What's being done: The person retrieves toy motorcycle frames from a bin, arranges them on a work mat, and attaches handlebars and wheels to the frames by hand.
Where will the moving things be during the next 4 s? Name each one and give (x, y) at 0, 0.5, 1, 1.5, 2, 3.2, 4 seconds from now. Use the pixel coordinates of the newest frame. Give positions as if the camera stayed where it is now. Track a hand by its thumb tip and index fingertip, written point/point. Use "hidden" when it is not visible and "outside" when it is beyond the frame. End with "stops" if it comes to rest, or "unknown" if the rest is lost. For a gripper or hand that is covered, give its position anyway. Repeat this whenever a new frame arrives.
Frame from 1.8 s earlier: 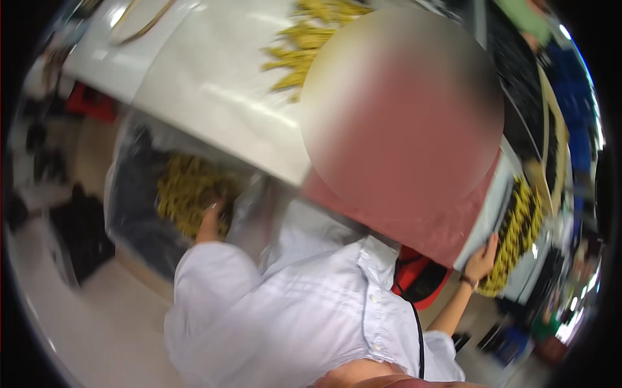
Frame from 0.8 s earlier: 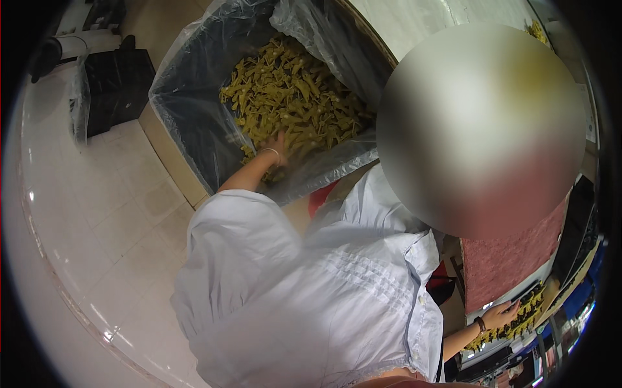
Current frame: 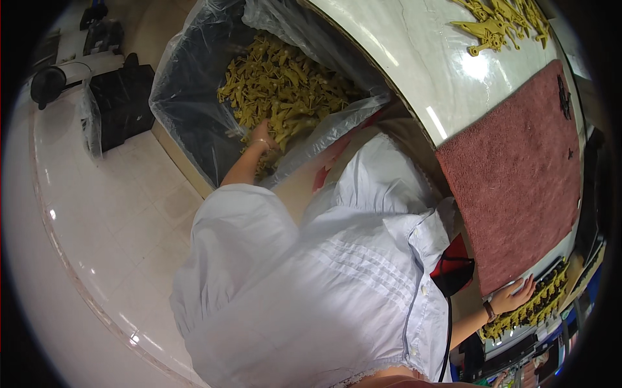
first bunch of yellow toy frames: (272, 134) (254, 125) (496, 109) (527, 171) (520, 168) (520, 168) hidden
second bunch of yellow toy frames: hidden hidden hidden hidden hidden (281, 97) (563, 216)
left hand: (279, 151)/(266, 120) (249, 147)/(238, 122) (464, 129)/(544, 91) (521, 129)/(574, 168) (264, 39)/(240, 34) (295, 113)/(284, 100) (539, 223)/(556, 232)
right hand: (524, 281)/(533, 277) (528, 274)/(537, 270) (525, 242)/(535, 233) (519, 226)/(532, 216) (520, 229)/(533, 218) (491, 226)/(506, 216) (513, 239)/(530, 239)

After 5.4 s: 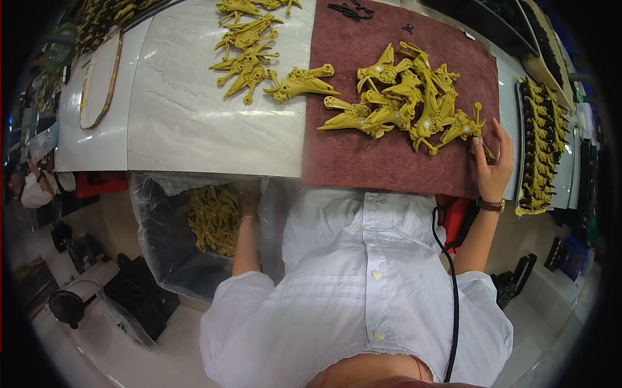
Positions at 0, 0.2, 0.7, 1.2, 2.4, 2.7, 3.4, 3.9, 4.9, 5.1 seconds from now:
second bunch of yellow toy frames: (423, 97) (423, 97) (423, 97) (457, 101) hidden hidden hidden hidden hidden hidden
third bunch of yellow toy frames: hidden (232, 212) (208, 123) (360, 53) (378, 68) (378, 68) hidden hidden hidden hidden
yellow toy motorcycle frame: hidden hidden hidden hidden (475, 100) (477, 119) (471, 42) (471, 53) (488, 61) (488, 61)
yellow toy frame half shell: hidden hidden hidden hidden hidden hidden (506, 95) (502, 94) (522, 106) (522, 106)
left hand: (252, 201)/(249, 196) (234, 214)/(232, 211) (206, 161)/(194, 132) (377, 77)/(372, 20) (458, 104)/(455, 89) (465, 107)/(465, 106) (458, 30)/(450, 17) (459, 50)/(454, 40) (468, 55)/(464, 47) (456, 47)/(453, 41)
right hand: (478, 141)/(493, 122) (491, 131)/(504, 113) (408, 113)/(401, 100) (458, 120)/(468, 112) (444, 162)/(463, 136) (447, 169)/(456, 153) (508, 111)/(508, 106) (499, 113)/(501, 104) unknown

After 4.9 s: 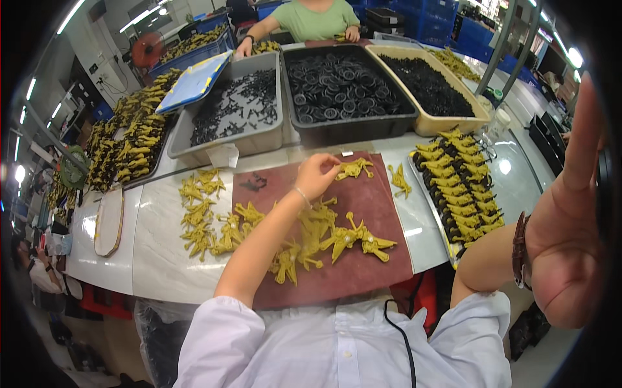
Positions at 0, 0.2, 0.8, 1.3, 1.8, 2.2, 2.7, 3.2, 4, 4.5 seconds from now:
yellow toy motorcycle frame: hidden hidden (321, 203) (337, 206) (315, 208) (332, 226) (353, 218) (371, 205) (360, 195) (358, 196)
yellow toy motorcycle frame: (375, 244) (375, 244) (375, 244) (375, 244) (375, 244) (375, 244) (375, 244) (375, 244) (370, 238) (378, 230)
left hand: (339, 170)/(337, 164) (326, 171)/(325, 166) (332, 206)/(326, 197) (339, 205)/(338, 194) (327, 221)/(311, 190) (326, 220)/(330, 208) (346, 206)/(348, 207) (357, 195)/(361, 187) (355, 206)/(348, 187) (371, 242)/(366, 214)

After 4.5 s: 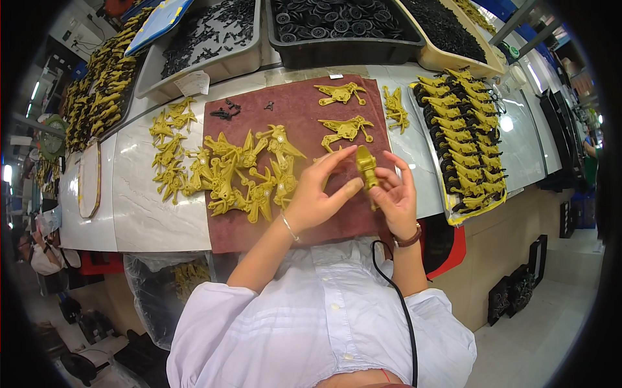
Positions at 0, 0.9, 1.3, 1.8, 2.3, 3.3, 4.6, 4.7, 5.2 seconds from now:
yellow toy motorcycle frame: (367, 173) (327, 196) (343, 200) (350, 201) (337, 209) (364, 168) (358, 168) stops
yellow toy motorcycle frame: (321, 175) (321, 175) (321, 175) (321, 175) (321, 175) (428, 172) (350, 214) (344, 215) (339, 210)
yellow toy frame half shell: hidden hidden hidden (365, 190) (404, 110) (400, 118) stops
left hand: (358, 187)/(354, 152) (318, 185)/(319, 164) (334, 192)/(336, 171) (335, 190)/(334, 171) (341, 210)/(332, 181) (357, 160)/(354, 151) (352, 194)/(355, 178) (346, 195)/(350, 180) (333, 197)/(332, 190)
right hand: (370, 192)/(387, 154) (339, 226)/(336, 215) (354, 220)/(358, 201) (373, 204)/(371, 188) (410, 133)/(405, 108) (438, 173)/(427, 163) (360, 236)/(358, 218) (351, 236)/(350, 221) (352, 224)/(354, 206)

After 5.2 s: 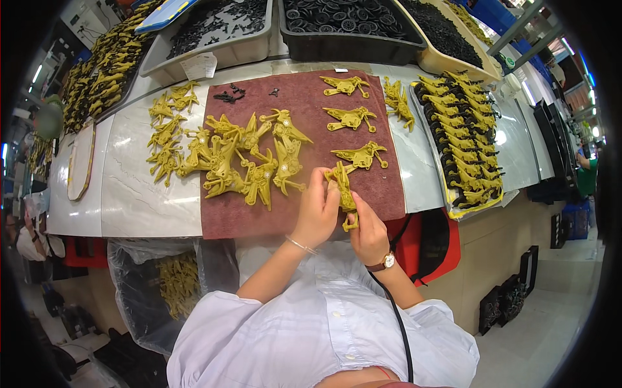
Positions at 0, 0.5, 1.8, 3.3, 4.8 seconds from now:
yellow toy motorcycle frame: (343, 192) (340, 196) (365, 195) stops
yellow toy motorcycle frame: (288, 165) (288, 165) (284, 162) (322, 207) (312, 196)
yellow toy frame half shell: hidden (358, 182) (414, 146) stops
left hand: (334, 184)/(334, 177) (334, 184)/(333, 178) (291, 196)/(298, 185) (302, 195)/(308, 176) (302, 195)/(297, 177)
right hand: (353, 214)/(355, 193) (369, 201)/(365, 185) (368, 212)/(372, 181) (340, 223)/(343, 216) (379, 209)/(388, 190)

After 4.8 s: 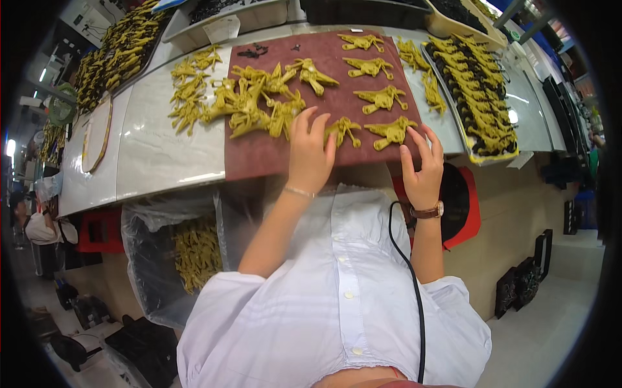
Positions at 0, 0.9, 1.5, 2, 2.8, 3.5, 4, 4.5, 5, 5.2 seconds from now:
yellow toy motorcycle frame: (284, 113) (283, 111) (303, 135) (272, 145) (266, 127) (246, 141) (232, 127) stops
yellow toy motorcycle frame: hidden hidden (249, 116) (249, 116) (248, 117) (246, 117) (249, 90) (255, 116) (299, 103) (294, 88)
yellow toy frame half shell: hidden hidden hidden hidden (417, 56) (403, 60) hidden hidden hidden hidden
yellow toy frame half shell: hidden hidden hidden hidden hidden hidden hidden hidden (336, 86) (411, 56)
left hand: (329, 136)/(323, 117) (291, 135)/(288, 114) (292, 138)/(302, 140) (262, 154)/(271, 136) (247, 144)/(254, 132) (256, 156)/(241, 147) (253, 135)/(231, 117) (259, 127)/(250, 109) (289, 105)/(293, 91) (297, 90)/(284, 76)
right hand: (404, 149)/(411, 130) (374, 139)/(378, 120) (354, 162)/(328, 143) (326, 175)/(314, 166) (427, 84)/(425, 65) (285, 134)/(274, 114) (289, 91)/(282, 108) (307, 148)/(288, 127) (363, 92)/(359, 88) (417, 62)/(416, 54)

